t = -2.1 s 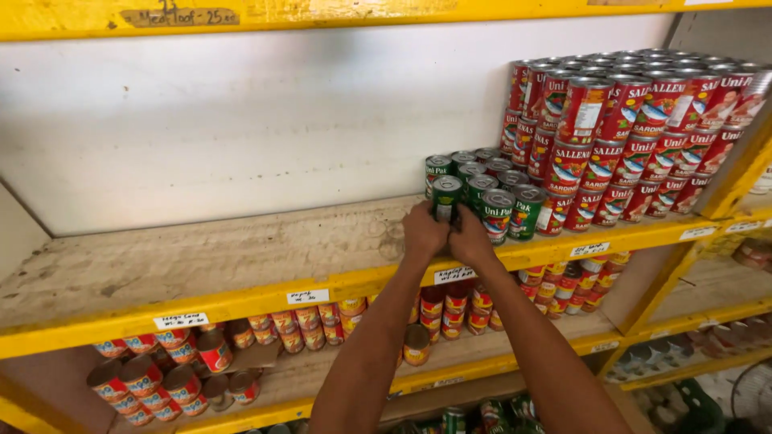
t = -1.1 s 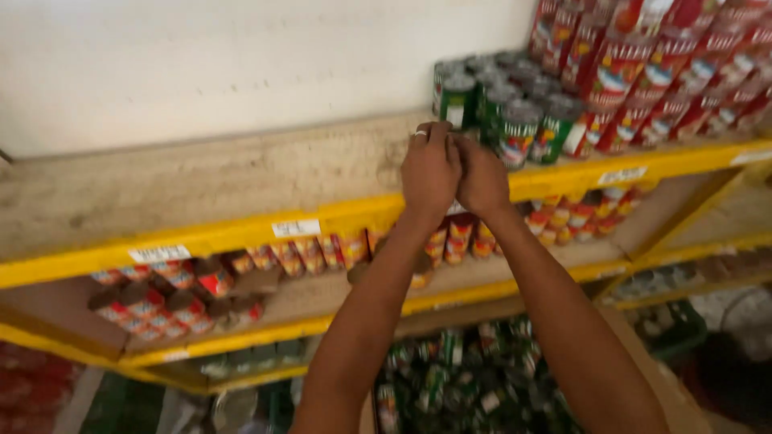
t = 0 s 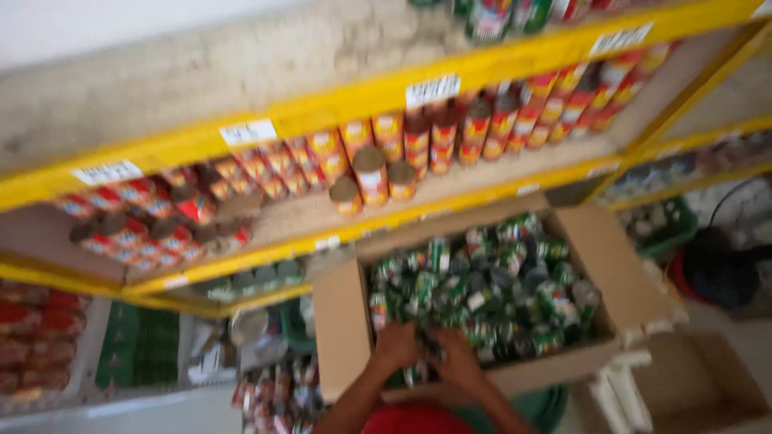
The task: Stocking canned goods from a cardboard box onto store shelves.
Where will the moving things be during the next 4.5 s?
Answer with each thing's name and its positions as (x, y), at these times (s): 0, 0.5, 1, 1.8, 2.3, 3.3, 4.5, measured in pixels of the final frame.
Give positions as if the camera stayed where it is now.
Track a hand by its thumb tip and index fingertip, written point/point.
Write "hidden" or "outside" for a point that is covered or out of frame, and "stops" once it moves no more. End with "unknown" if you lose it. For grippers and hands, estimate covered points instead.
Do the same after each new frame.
green Uni-Pak sardine can: (428, 346) (435, 330) (463, 175) outside outside outside outside
left hand: (428, 355)/(416, 340) (441, 338)/(437, 310) (454, 175)/(437, 134) (418, 38)/(402, 3) (426, 33)/outside (447, 171)/(448, 135) (422, 330)/(410, 314)
right hand: (427, 355)/(426, 335) (432, 344)/(438, 309) (449, 177)/(483, 144) (431, 36)/(446, 13) (434, 31)/(442, 10) (448, 180)/(454, 145) (438, 349)/(453, 316)

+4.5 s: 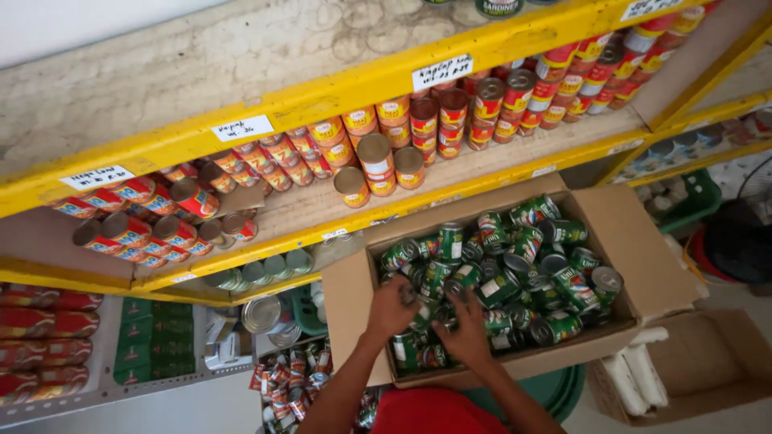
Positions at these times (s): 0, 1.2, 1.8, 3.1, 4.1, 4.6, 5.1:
green Uni-Pak sardine can: (448, 316) (466, 36) outside outside outside stops
green Uni-Pak sardine can: hidden hidden (395, 322) (345, 38) outside outside outside
left hand: (420, 304)/(408, 288) (432, 244)/(420, 244) (403, 318)/(409, 302) (339, 51)/outside outside outside outside
right hand: (436, 322)/(450, 289) (440, 84)/(486, 29) (425, 5)/outside (423, 19)/outside (418, 29)/(455, 3) (420, 30)/(453, 1) (422, 37)/(453, 2)

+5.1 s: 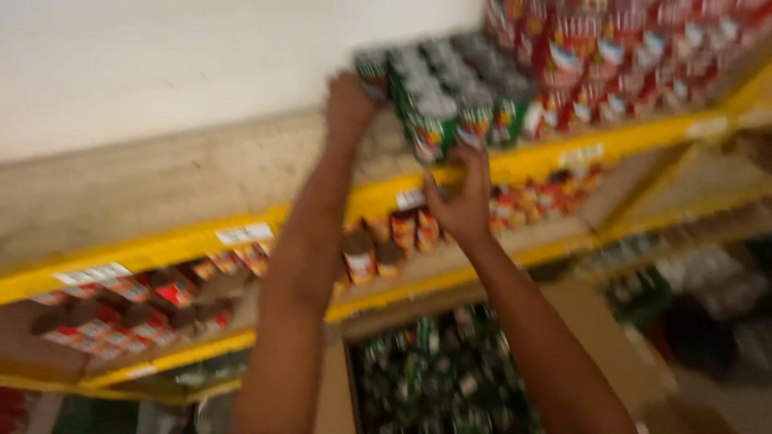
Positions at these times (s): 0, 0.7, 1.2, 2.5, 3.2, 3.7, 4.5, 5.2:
green Uni-Pak sardine can: hidden hidden (449, 423) (376, 156) (382, 90) (386, 83) (400, 92) (400, 92)
left hand: (382, 99)/(354, 86) (450, 403)/(442, 385) (457, 433)/(432, 407) (390, 158)/(371, 124) (401, 107)/(380, 97) (385, 102)/(371, 80) (382, 119)/(356, 80) (434, 423)/(449, 401)
right hand: (428, 173)/(453, 152) (462, 425)/(468, 411) outside (400, 179)/(409, 138) (388, 166)/(381, 136) (374, 158)/(373, 123) (391, 190)/(391, 172) outside/(459, 408)

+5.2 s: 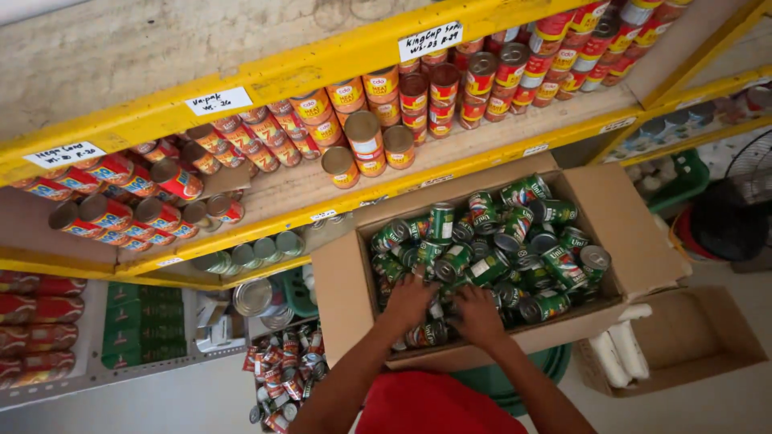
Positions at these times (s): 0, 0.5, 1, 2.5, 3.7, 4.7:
green Uni-Pak sardine can: (437, 304) (440, 293) (443, 245) outside outside outside
green Uni-Pak sardine can: hidden hidden hidden hidden (470, 273) outside
left hand: (423, 306)/(439, 287) (435, 306)/(436, 272) (453, 250)/(435, 198) outside (440, 283)/(483, 253) outside
right hand: (451, 321)/(448, 293) (439, 313)/(449, 278) (443, 258)/(465, 218) (381, 31)/outside (472, 284)/(469, 262) (388, 54)/outside

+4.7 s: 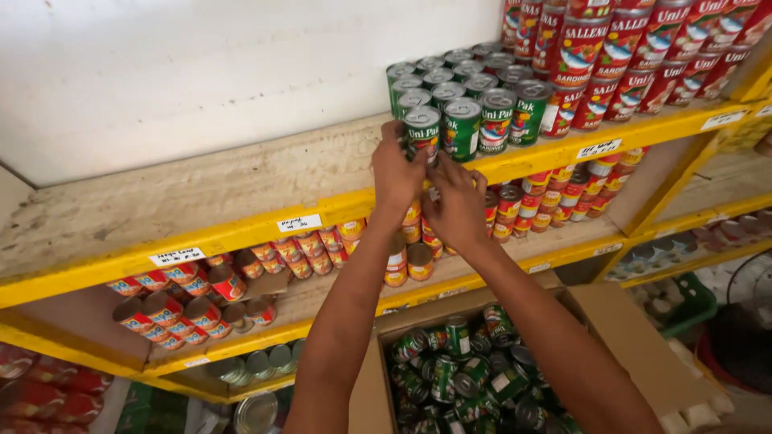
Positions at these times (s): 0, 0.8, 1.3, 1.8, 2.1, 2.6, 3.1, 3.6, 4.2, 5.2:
green Uni-Pak sardine can: (422, 135) (441, 158) stops
open cardboard box of green cans: (489, 374) (517, 383) (509, 379) (506, 380) (503, 378) (565, 276) stops
green Uni-Pak sardine can: hidden hidden hidden hidden hidden (472, 329) (495, 320) (574, 71) (541, 2) outside
left hand: (428, 148)/(400, 122) (394, 405)/(355, 389) (410, 416)/(405, 421) (399, 411)/(396, 395) (399, 409)/(378, 398) (488, 334)/(467, 309) (501, 334)/(492, 295) (567, 138)/(549, 68) (535, 29)/(513, 2) (534, 57)/(523, 33)
right hand: (425, 200)/(429, 164) outside outside outside outside (504, 409)/(538, 402) (502, 367)/(526, 335) (567, 146)/(580, 102) (539, 70)/(540, 51) (576, 193)/(577, 172)

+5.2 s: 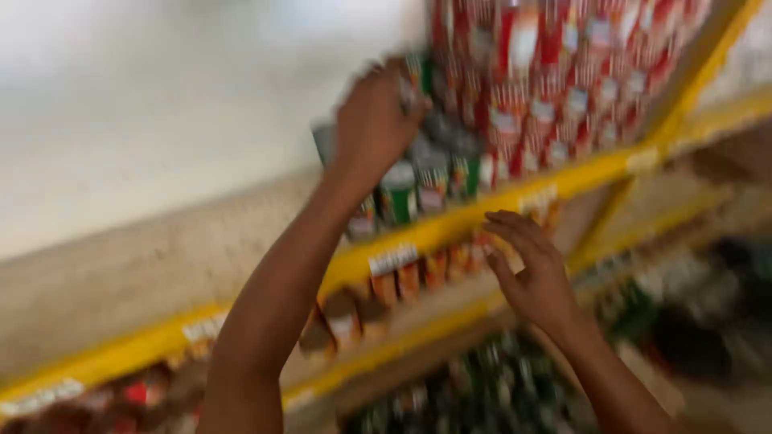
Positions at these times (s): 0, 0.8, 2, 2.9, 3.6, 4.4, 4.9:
green Uni-Pak sardine can: hidden (451, 406) (453, 92) (439, 44) (442, 38) hidden hidden
left hand: (421, 104)/(405, 78) (453, 429)/(447, 392) (462, 96)/(445, 60) (444, 46)/(432, 24) (449, 44)/(429, 1) (439, 419)/(435, 395) (438, 428)/(435, 388)
right hand: (486, 251)/(485, 226) (472, 423)/(490, 391) (474, 115)/(480, 85) (447, 74)/(437, 59) (451, 68)/(439, 53) (480, 402)/(484, 384) (470, 417)/(478, 387)

